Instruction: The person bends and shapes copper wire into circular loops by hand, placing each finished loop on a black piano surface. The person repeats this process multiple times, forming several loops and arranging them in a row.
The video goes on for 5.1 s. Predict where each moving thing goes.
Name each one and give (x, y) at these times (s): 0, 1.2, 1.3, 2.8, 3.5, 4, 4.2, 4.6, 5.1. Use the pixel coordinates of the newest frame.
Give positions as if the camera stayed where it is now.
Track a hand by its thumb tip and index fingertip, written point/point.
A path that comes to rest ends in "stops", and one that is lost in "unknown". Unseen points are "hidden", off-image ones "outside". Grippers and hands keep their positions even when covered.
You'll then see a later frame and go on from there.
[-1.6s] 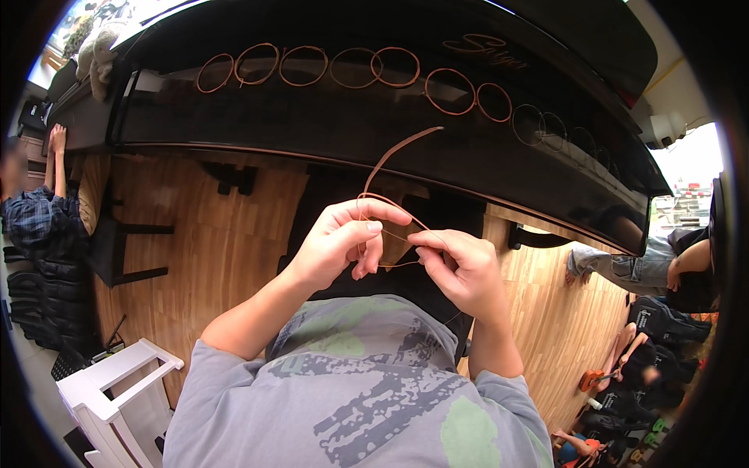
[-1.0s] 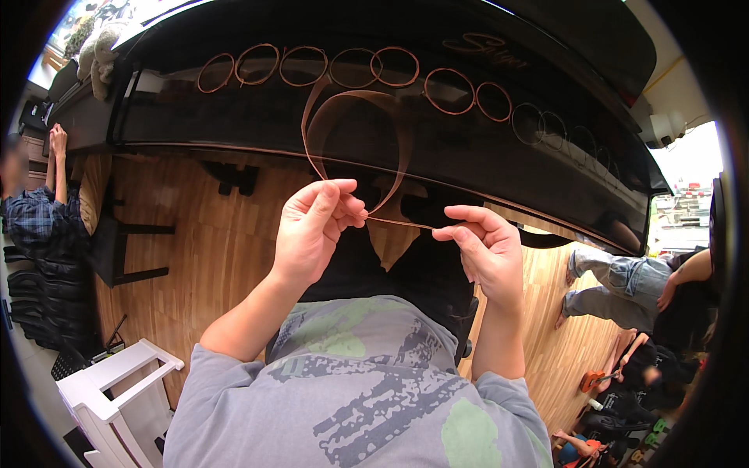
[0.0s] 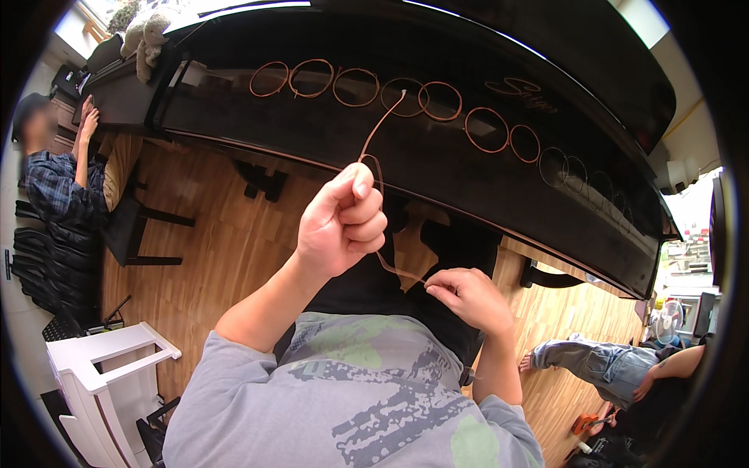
springy copper wire: (378, 175) (436, 207) (427, 205) (418, 189) (431, 209) (436, 202) (437, 202) (440, 203) (434, 178)
left hand: (348, 172)/(353, 196) (400, 177)/(384, 201) (387, 174)/(373, 197) (379, 161)/(368, 186) (411, 170)/(396, 196) (417, 162)/(402, 191) (421, 160)/(405, 194) (423, 162)/(413, 193) (395, 130)/(392, 166)
right hand: (433, 290)/(435, 279) (499, 166)/(496, 158) (488, 183)/(483, 171) (437, 243)/(434, 215) (449, 189)/(435, 187) (472, 173)/(451, 179) (476, 178)/(467, 177) (471, 190)/(468, 191) (381, 286)/(385, 264)

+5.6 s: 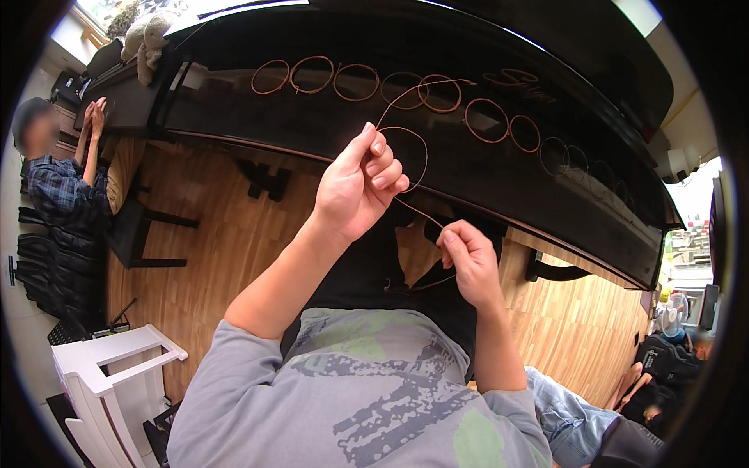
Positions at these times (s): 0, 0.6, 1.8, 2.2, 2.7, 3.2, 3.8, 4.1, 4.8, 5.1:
springy copper wire: (406, 158) (416, 151) (418, 165) (435, 199) (466, 216) (472, 227) (445, 196) (446, 206) (434, 202) (433, 199)
left hand: (367, 125)/(372, 153) (371, 137)/(391, 162) (358, 128)/(372, 160) (405, 173)/(415, 194) (455, 222)/(470, 232) (449, 210)/(465, 231) (396, 164)/(413, 192) (404, 177)/(420, 201) (392, 171)/(407, 194) (390, 166)/(397, 193)
right hand: (448, 233)/(440, 243) (390, 231)/(433, 165) (431, 230)/(424, 228) (495, 219)/(509, 238) (473, 221)/(476, 201) (427, 253)/(435, 244) (445, 243)/(463, 240) (453, 223)/(447, 219) (441, 243)/(447, 231) (464, 233)/(475, 235)

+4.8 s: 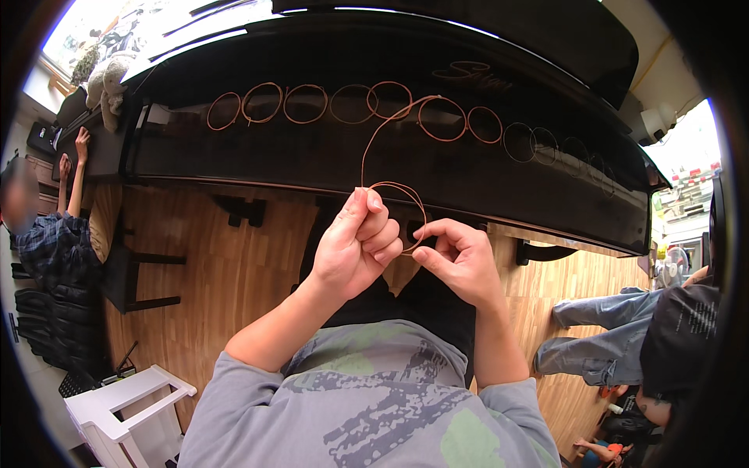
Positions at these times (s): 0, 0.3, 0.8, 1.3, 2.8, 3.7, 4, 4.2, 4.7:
springy copper wire: (401, 213) (400, 211) (402, 220) (416, 231) (408, 202) (424, 214) (417, 215) (429, 240) (429, 246)
left hand: (354, 189)/(371, 212) (351, 184)/(361, 212) (353, 188)/(365, 218) (370, 196)/(379, 226) (374, 181)/(389, 211) (390, 193)/(402, 223) (366, 188)/(411, 235) (369, 190)/(416, 256) (378, 202)/(421, 264)
right hand: (416, 252)/(421, 239) (438, 239)/(449, 239) outside outside (432, 198)/(412, 205) (445, 200)/(442, 189) (425, 219)/(416, 190) (434, 240)/(415, 213) (442, 243)/(434, 216)

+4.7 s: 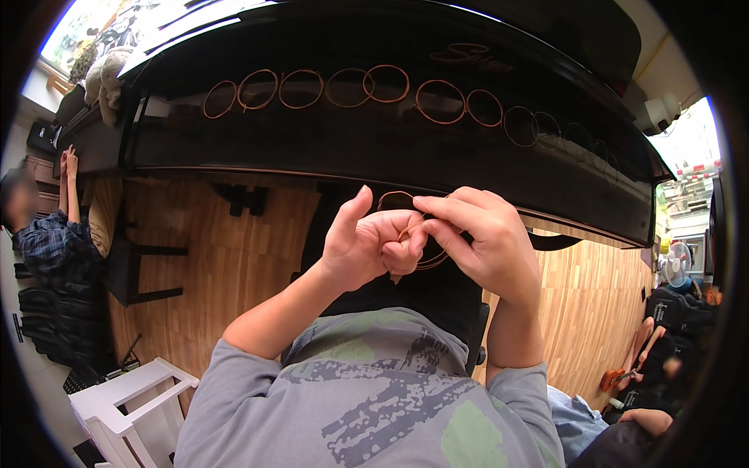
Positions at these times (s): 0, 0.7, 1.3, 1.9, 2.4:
springy copper wire: (419, 232) (406, 218) (401, 206) (401, 214) (392, 205)
left hand: (365, 186)/(411, 250) (392, 201)/(378, 229) (386, 190)/(377, 221) (386, 192)/(371, 219) (368, 177)/(354, 207)
right hand: (434, 228)/(424, 200) (548, 284)/(537, 191) (453, 217)/(428, 211) (458, 232)/(428, 210) (472, 237)/(428, 206)

